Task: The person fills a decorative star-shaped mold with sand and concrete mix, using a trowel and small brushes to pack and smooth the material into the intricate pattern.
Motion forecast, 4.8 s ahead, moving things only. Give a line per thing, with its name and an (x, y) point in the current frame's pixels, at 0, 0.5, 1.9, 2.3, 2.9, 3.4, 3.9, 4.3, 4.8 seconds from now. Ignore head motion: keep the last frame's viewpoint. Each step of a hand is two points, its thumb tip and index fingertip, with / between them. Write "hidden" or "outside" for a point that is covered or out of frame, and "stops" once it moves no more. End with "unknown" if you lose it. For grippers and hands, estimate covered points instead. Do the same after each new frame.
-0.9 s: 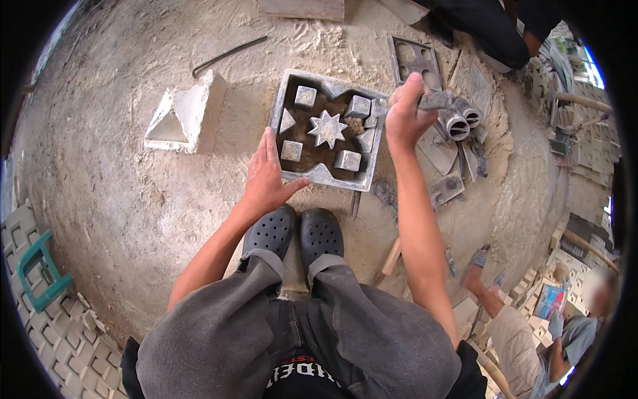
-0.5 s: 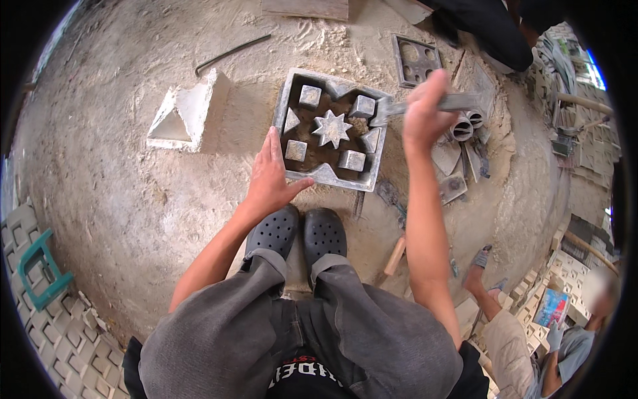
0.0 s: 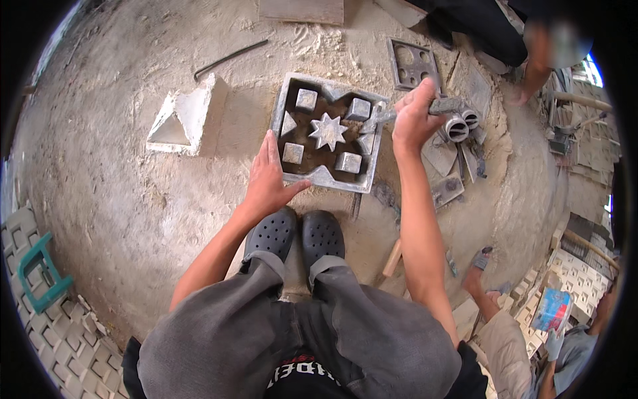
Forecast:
flat metal chisel-like tamping tool: (413, 111) (412, 96) (432, 92) (421, 74) (404, 69) (413, 75) (394, 85) (414, 80) (408, 93)
right hand: (430, 75)/(415, 100) (416, 65)/(405, 92) (509, 110)/(436, 88) (484, 65)/(420, 69) (464, 47)/(409, 64) (477, 69)/(421, 78) (418, 72)/(387, 88) (451, 40)/(432, 75) (411, 57)/(412, 88)

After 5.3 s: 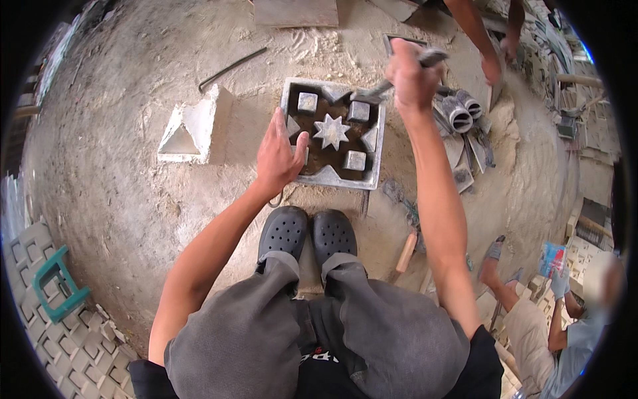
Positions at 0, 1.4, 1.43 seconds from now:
flat metal chisel-like tamping tool: (399, 77) (405, 121) (405, 121)
right hand: (390, 43)/(398, 71) (406, 86)/(403, 122) (406, 87)/(402, 123)

